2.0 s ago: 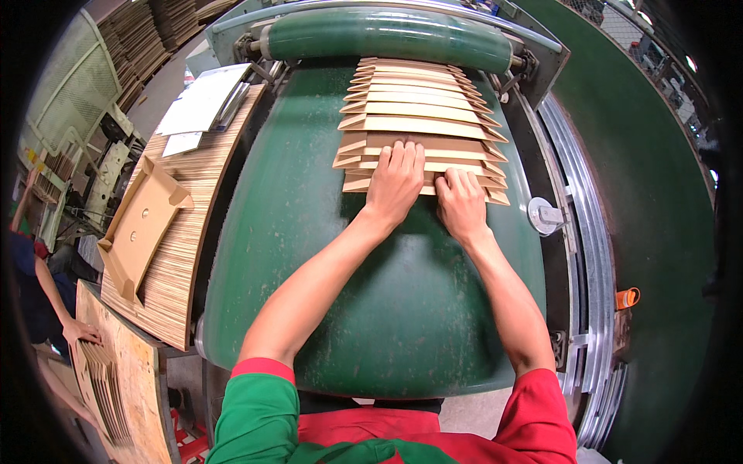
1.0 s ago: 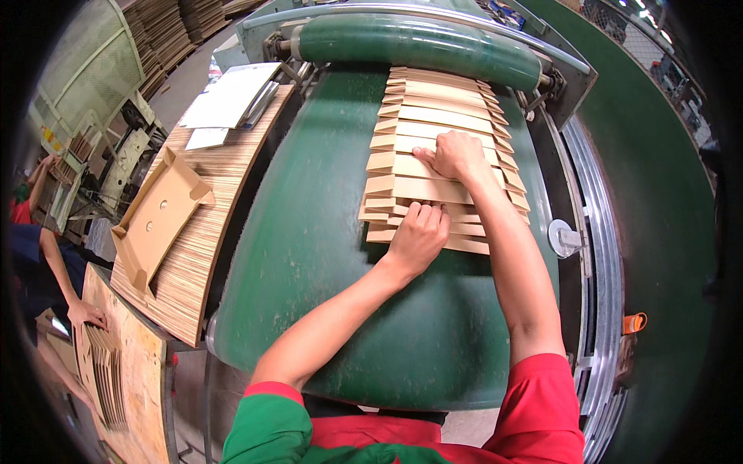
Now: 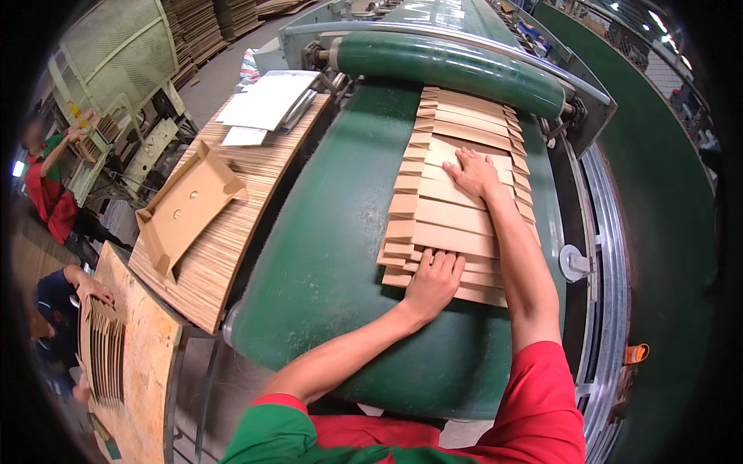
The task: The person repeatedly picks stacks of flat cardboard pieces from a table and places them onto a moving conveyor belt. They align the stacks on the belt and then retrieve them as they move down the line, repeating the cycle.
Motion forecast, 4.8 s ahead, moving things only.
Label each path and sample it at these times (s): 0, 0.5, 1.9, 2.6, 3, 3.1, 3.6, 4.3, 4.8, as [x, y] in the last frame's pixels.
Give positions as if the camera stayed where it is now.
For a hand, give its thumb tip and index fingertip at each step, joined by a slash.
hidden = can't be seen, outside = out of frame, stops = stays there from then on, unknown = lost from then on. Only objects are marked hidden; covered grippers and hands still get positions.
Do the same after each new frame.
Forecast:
stack of folded brown cardboard trays: [459, 218] [398, 394] [454, 313] [439, 371] [379, 383] [381, 370] [98, 382] [72, 362] [73, 355]
left hand: [450, 274]/[453, 261] [406, 433]/[410, 418] [449, 295]/[454, 195] [370, 342]/[371, 235] [358, 354]/[323, 246] [371, 347]/[337, 253] unknown
right hand: [442, 166]/[457, 156] [394, 299]/[434, 272] [487, 294]/[479, 193] [466, 339]/[486, 265] [434, 359]/[432, 252] [438, 353]/[433, 259] [94, 358]/[86, 283] [66, 342]/[80, 335] [74, 344]/[90, 341]

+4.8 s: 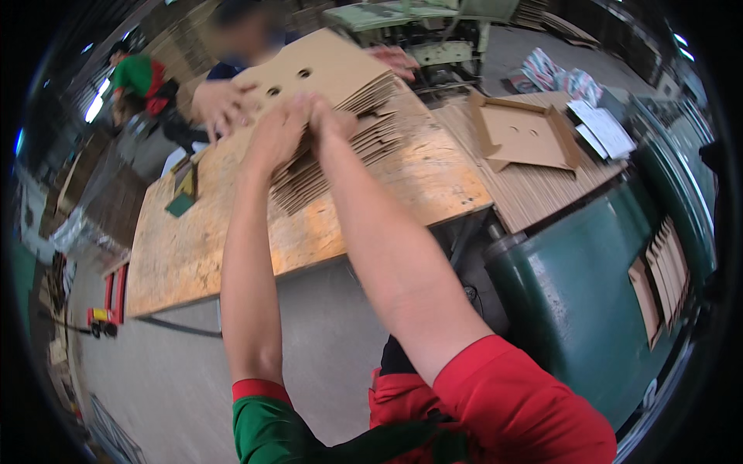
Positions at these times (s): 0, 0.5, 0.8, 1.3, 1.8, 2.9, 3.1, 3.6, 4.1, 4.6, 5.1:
stack of folded brown cardboard trays: [319, 99] [379, 116] [379, 116] [379, 116] [379, 116] [379, 116] [379, 116] [379, 116] [379, 116] [379, 116] hidden
left hand: [295, 104]/[295, 102] [517, 244]/[509, 224] [625, 452]/[645, 436] unknown
right hand: [310, 96]/[324, 114] [559, 289]/[559, 284] [604, 410]/[608, 409] [594, 408]/[595, 411] [585, 412]/[587, 415] [564, 425]/[571, 427] [554, 434]/[561, 435] [601, 410]/[602, 409] [591, 410]/[593, 410] [585, 411]/[588, 410] [581, 412]/[584, 411]

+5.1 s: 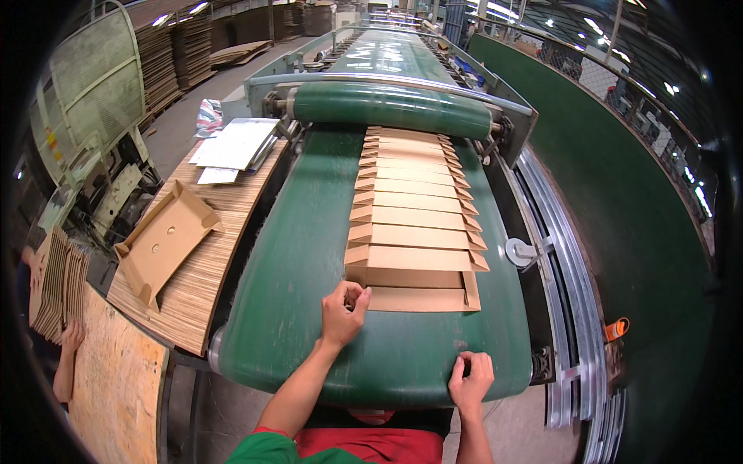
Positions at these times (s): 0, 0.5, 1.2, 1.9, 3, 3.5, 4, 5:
stack of folded brown cardboard trays: [414, 232] [414, 232] [414, 232] [414, 232] [399, 262] [402, 275] [408, 205] [414, 219]
left hand: [368, 291]/[360, 297] [371, 325]/[362, 328] [368, 331]/[361, 333] [370, 342]/[365, 341] [363, 348]/[383, 322] [355, 348]/[373, 310] [367, 243]/[386, 210] [378, 250]/[398, 220]
right hand: [462, 361]/[463, 358] [442, 363]/[449, 355] [446, 361]/[448, 357] [444, 364]/[448, 361] [410, 354]/[422, 343] [442, 353]/[456, 315] [444, 252]/[441, 210] [412, 180]/[409, 158]

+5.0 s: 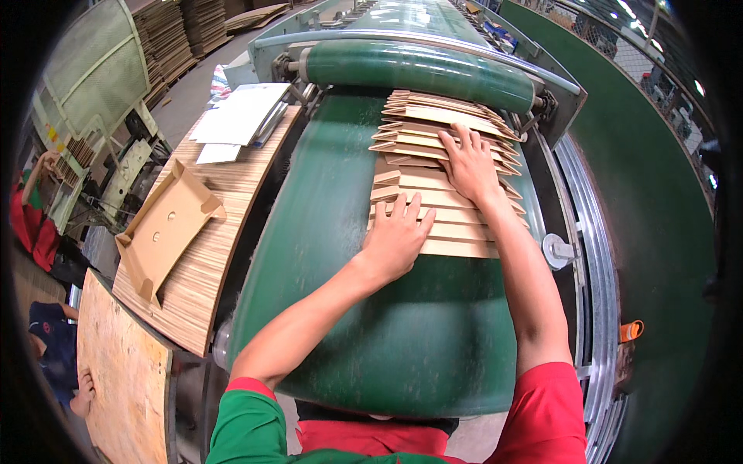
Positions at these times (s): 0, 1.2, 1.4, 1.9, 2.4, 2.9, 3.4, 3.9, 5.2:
stack of folded brown cardboard trays: [443, 197] [442, 246] [441, 243] [433, 262] [432, 271] [431, 290] [432, 312] [433, 318] [432, 354]
left hand: [402, 240]/[427, 206] [410, 291]/[442, 243] [409, 292]/[433, 246] [416, 312]/[434, 269] [420, 317]/[436, 275] [416, 335]/[430, 302] [410, 355]/[428, 287] [415, 355]/[431, 286] [409, 350]/[425, 301]
right hand: [445, 156]/[442, 131] [458, 305]/[454, 289] [457, 304]/[457, 291] [443, 247]/[438, 214] [460, 231]/[449, 204] [453, 294]/[448, 266] [459, 362]/[445, 314] [462, 270]/[455, 240] [467, 259]/[470, 225]

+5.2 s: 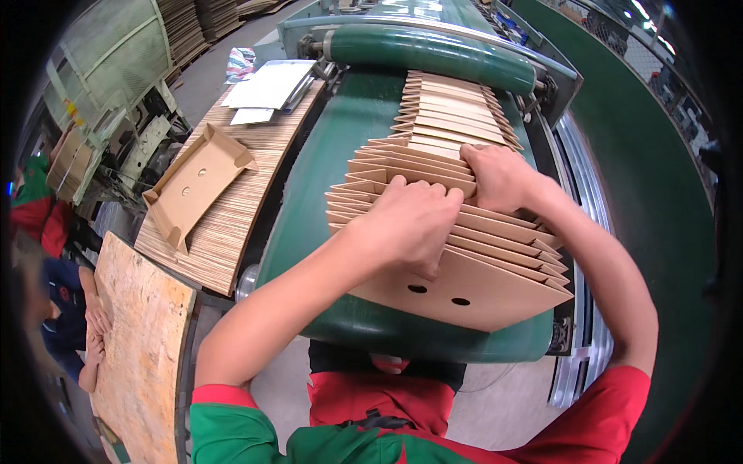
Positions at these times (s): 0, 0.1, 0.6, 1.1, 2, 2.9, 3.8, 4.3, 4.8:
stack of folded brown cardboard trays: [447, 244] [448, 247] [440, 286] [417, 355] [113, 340] [117, 351] stops
stack of folded brown cardboard trays: [453, 116] [453, 116] [453, 116] [453, 116] [447, 216] [455, 184] [449, 197] [447, 215] [444, 222]
left hand: [425, 265]/[438, 219] [429, 262]/[440, 221] [423, 299]/[448, 228] [411, 349]/[414, 315] [131, 374]/[108, 346] [370, 304]/[375, 258] [432, 247]/[447, 208] [429, 274]/[447, 228] [430, 290]/[448, 242]
right hand: [472, 197]/[474, 171] [461, 198]/[468, 173] [453, 264]/[461, 243] [471, 355]/[468, 300] [436, 299]/[440, 271] [457, 228]/[460, 220] [471, 187]/[472, 171] [444, 161]/[467, 156] [429, 162]/[458, 161]

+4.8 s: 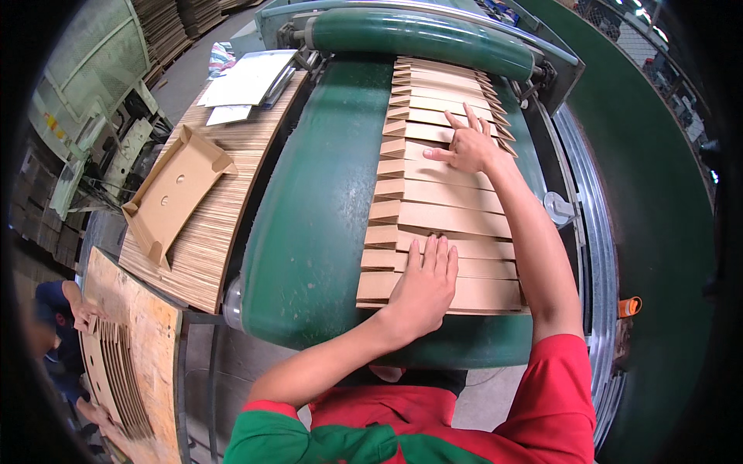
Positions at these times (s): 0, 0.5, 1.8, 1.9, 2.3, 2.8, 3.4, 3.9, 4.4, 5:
stack of folded brown cardboard trays: [441, 220] [446, 219] [435, 311] [451, 278] [450, 274] [448, 272] [440, 315] [422, 320] [427, 331] [390, 306]
left hand: [429, 298]/[448, 246] [436, 298]/[452, 249] [436, 386]/[432, 367] [447, 346]/[457, 313] [483, 361]/[465, 247] [479, 299]/[465, 218] [359, 376]/[362, 234] [342, 346]/[306, 250] [330, 367]/[295, 262] [351, 344]/[287, 232]
right hand: [424, 157]/[455, 154] [443, 153]/[441, 126] [455, 238]/[433, 233] [426, 209]/[436, 198] [426, 188]/[449, 193] [484, 327]/[455, 203] [473, 334]/[479, 253] [422, 348]/[428, 275] [531, 351]/[543, 222] [513, 347]/[504, 240]

